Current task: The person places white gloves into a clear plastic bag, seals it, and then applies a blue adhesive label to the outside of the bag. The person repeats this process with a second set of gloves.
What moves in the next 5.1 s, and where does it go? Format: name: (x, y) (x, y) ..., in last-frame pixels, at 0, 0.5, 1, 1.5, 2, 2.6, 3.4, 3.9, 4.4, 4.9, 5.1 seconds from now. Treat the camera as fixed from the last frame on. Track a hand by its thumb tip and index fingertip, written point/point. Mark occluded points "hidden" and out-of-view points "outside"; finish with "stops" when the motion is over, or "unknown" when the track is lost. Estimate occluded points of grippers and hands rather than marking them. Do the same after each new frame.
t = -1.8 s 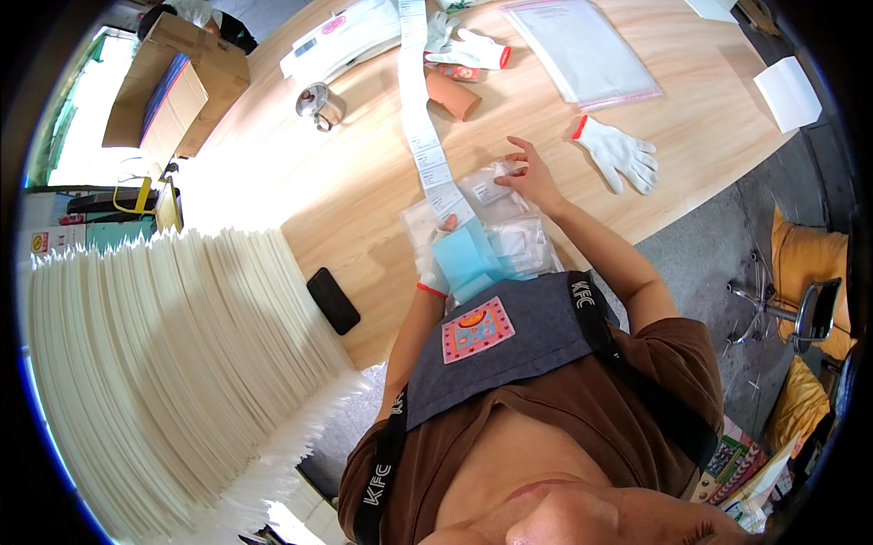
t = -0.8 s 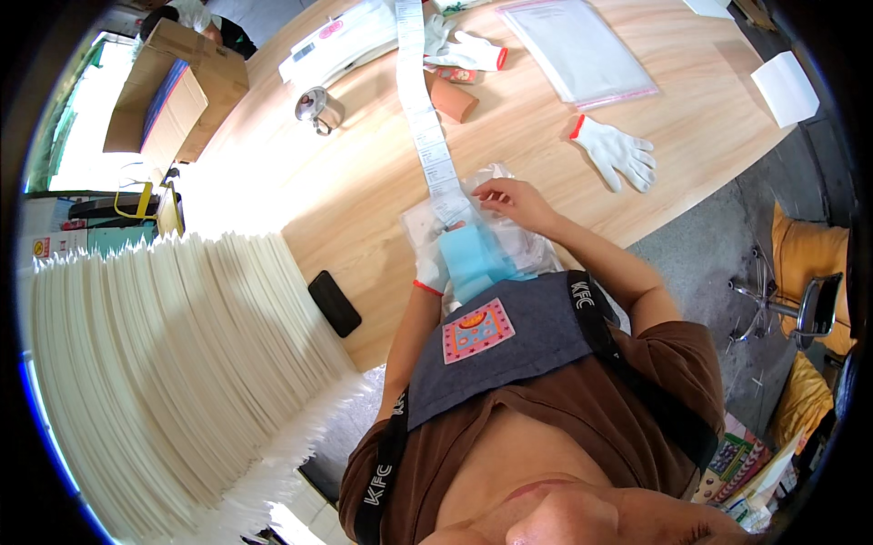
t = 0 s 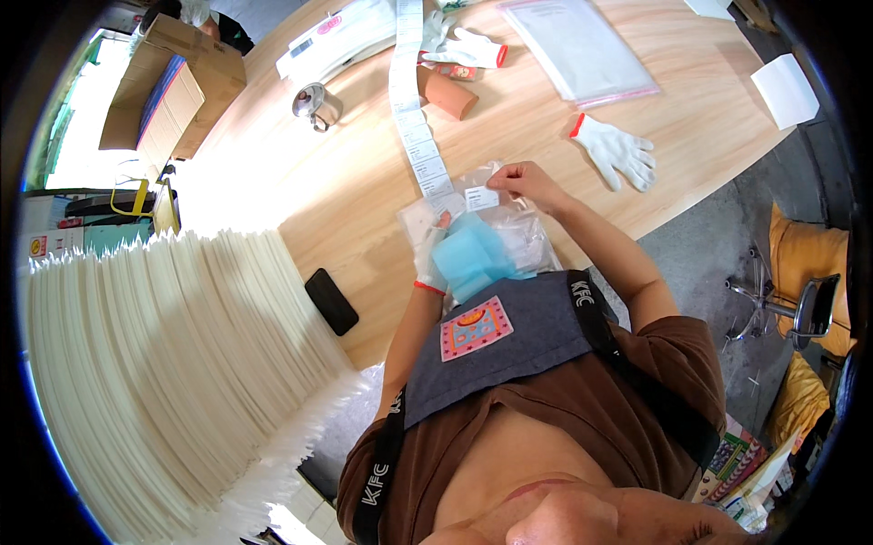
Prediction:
long strip of white labels on blue backing: (409, 116) (412, 117) (416, 122) (416, 122) (416, 121) (417, 119) (426, 118) (427, 120) (399, 122) stops
small white label: hidden hidden hidden hidden hidden hidden hidden (466, 222) (484, 185) stops
right hand: (491, 190)/(492, 191) (490, 180)/(492, 175) (494, 188)/(493, 166) (497, 167)/(504, 165) (501, 166)/(506, 163) (504, 172)/(508, 167) (481, 209)/(475, 196) (484, 227)/(484, 223) (495, 176)/(498, 173) (495, 174)/(498, 167) (494, 182)/(495, 168)

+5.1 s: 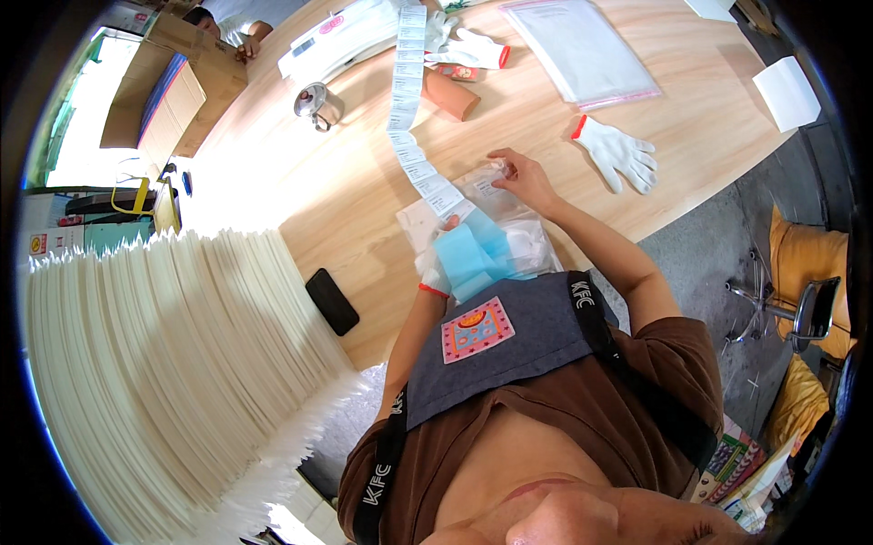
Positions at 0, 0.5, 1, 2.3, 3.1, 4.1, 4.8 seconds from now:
long strip of white labels on blue backing: (401, 123) (401, 122) (414, 127) (426, 120) (427, 120) (429, 120) (440, 122)
right hand: (496, 183)/(498, 169) (503, 170)/(506, 164) (512, 241)/(511, 237) (491, 192)/(490, 195) (495, 178)/(498, 173) (502, 180)/(502, 180) (476, 225)/(473, 214)

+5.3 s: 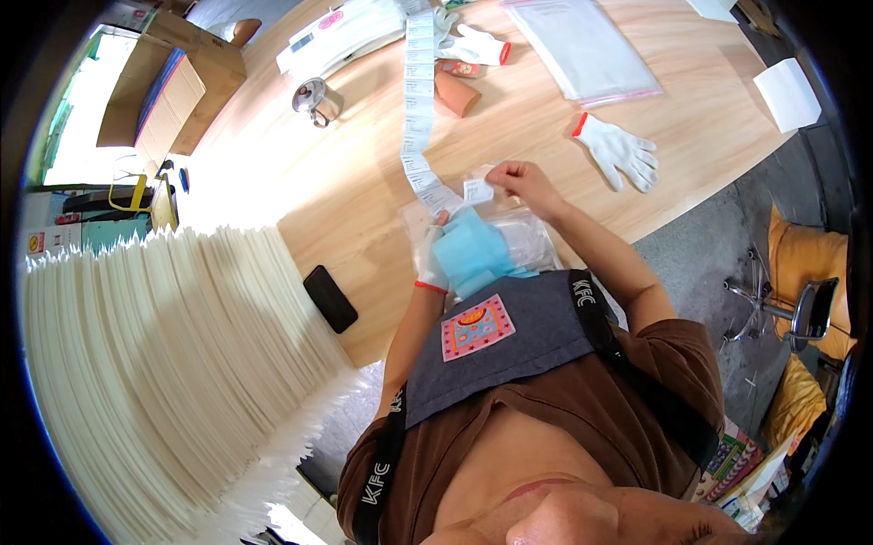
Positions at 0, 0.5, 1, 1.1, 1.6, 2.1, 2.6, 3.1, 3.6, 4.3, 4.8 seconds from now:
long strip of white labels on blue backing: (417, 120) (418, 119) (418, 118) (419, 117) (419, 119) (423, 120) (438, 119) (449, 120) (417, 123) (421, 125) (423, 126)
stack of clear plastic bags with labels: (494, 229) (493, 228) (493, 227) (493, 227) (492, 227) (493, 226) (497, 232) (504, 245) (503, 239) stops
small white label: hidden hidden hidden hidden hidden hidden hidden (462, 221) (475, 190) (486, 188) (490, 185)
right hand: (489, 186)/(488, 187) (494, 177)/(497, 174) (495, 182)/(496, 168) (495, 174)/(498, 163) (501, 166)/(505, 160) (504, 170)/(508, 167) (510, 242)/(509, 240) (482, 225)/(477, 216) (491, 192)/(489, 189) (496, 180)/(496, 167) (500, 172)/(501, 170)

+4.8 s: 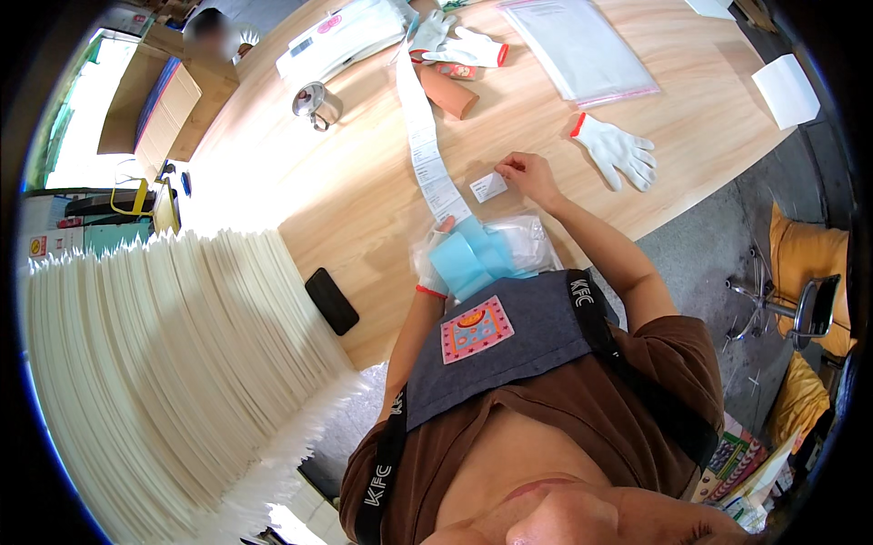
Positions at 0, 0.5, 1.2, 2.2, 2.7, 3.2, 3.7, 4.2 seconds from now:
long strip of white labels on blue backing: (421, 128) (423, 134) (431, 126) (409, 143) (430, 168) stops
bunch of blue backing paper: (469, 258) (468, 263) (479, 258) (513, 246) (518, 232) (552, 258) (555, 195) (597, 250)
stack of clear plastic bags with labels: (499, 236) (495, 241) (485, 239) (485, 239) (480, 251) (508, 260) stops
left hand: (451, 220)/(461, 216) (423, 227)/(440, 223) (447, 212)/(453, 208) (372, 227)/(366, 214) (466, 270)/(459, 240) (468, 281)/(472, 250) (419, 204)/(411, 177) (486, 242)/(475, 203)
right hand: (499, 173)/(500, 171) (510, 245)/(510, 243) (463, 223)/(464, 220) (523, 222)/(499, 205) (522, 214)/(512, 196) (524, 307)/(523, 268) (578, 204)/(573, 193) (605, 231)/(579, 215)

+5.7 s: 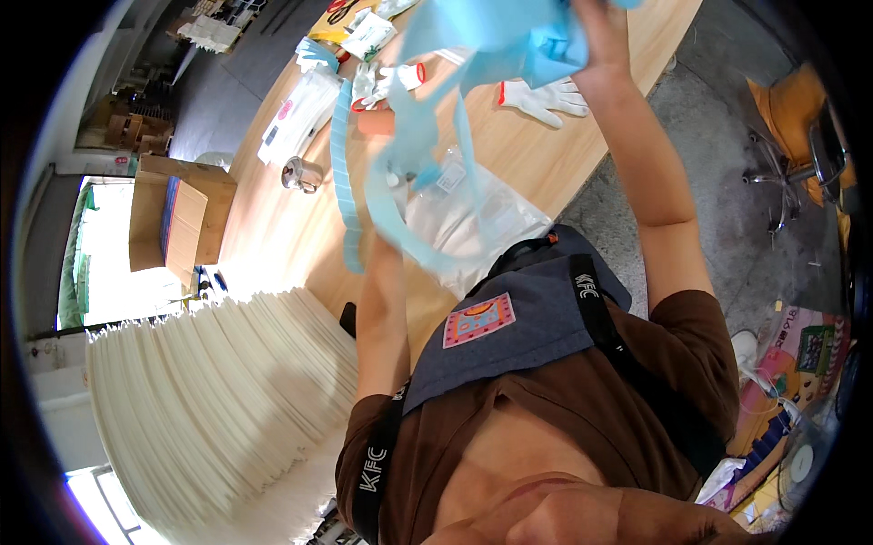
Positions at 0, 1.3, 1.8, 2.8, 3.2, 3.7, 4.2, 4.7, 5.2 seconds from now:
bunch of blue backing paper: (491, 54) (509, 139) (443, 211) (588, 211) hidden hidden hidden hidden hidden
stack of clear plastic bags with labels: (473, 218) (473, 218) (473, 218) (473, 218) (473, 218) (473, 218) (469, 234) (470, 248) (467, 252)
small white label: (450, 176) (450, 176) (450, 176) (450, 176) (450, 176) (450, 176) (450, 176) (442, 187) (438, 195)
left hand: (393, 152)/(392, 140) (441, 215)/(425, 187) (455, 215)/(459, 200) (475, 256)/(462, 231) (476, 260)/(462, 240) (474, 261)/(463, 240) (477, 251)/(470, 225) (471, 240)/(457, 221) (432, 300)/(449, 281)
right hand: outside (523, 114)/(512, 104) (482, 232)/(446, 184) (592, 215)/(594, 211) (555, 190)/(553, 190) (569, 201)/(569, 200) (558, 240)/(545, 239) (549, 241)/(547, 239) (541, 229)/(543, 237)

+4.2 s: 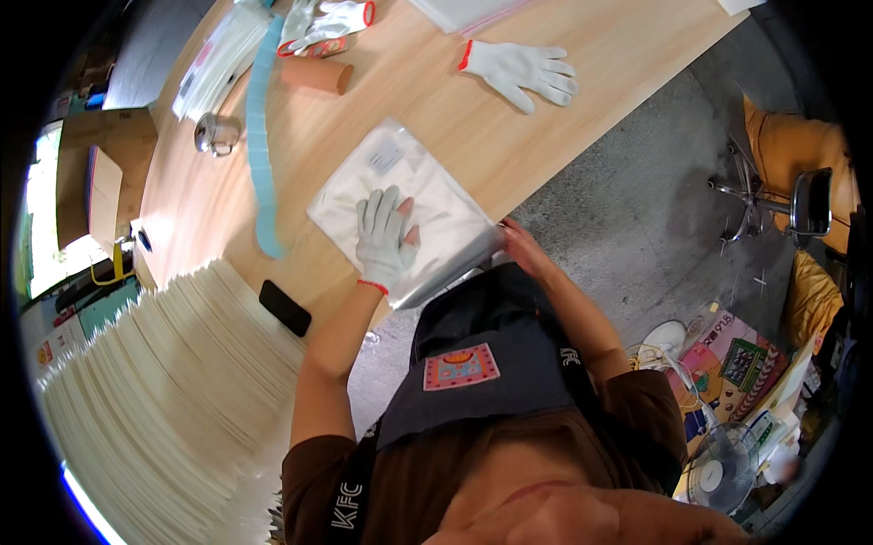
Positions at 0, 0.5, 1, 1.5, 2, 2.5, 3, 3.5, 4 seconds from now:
stack of clear plastic bags with labels: (406, 211) (404, 229) (398, 242) (491, 118) (644, 66) (637, 45) (613, 21) (615, 31) (617, 15)
stack of clear plastic bags with pink edges: (467, 11) (467, 11) (467, 11) (467, 11) (467, 11) (467, 11) outside outside outside
small white label: (385, 157) (385, 155) (377, 171) (478, 20) (635, 14) outside outside stops
left hand: (413, 229)/(410, 201) (408, 218)/(395, 196) (358, 280)/(379, 258) (456, 165)/(454, 155) (617, 88)/(614, 86) (431, 27)/(403, 20) (486, 42)/(493, 10) (473, 38)/(479, 8) (473, 15)/(473, 7)
right hand: (506, 228)/(492, 219) (495, 229)/(494, 224) (488, 227)/(489, 233) (609, 149)/(602, 156) (701, 103)/(698, 111) (695, 86)/(689, 90) (674, 65)/(669, 70) (675, 69)/(671, 75) (664, 36)/(671, 25)

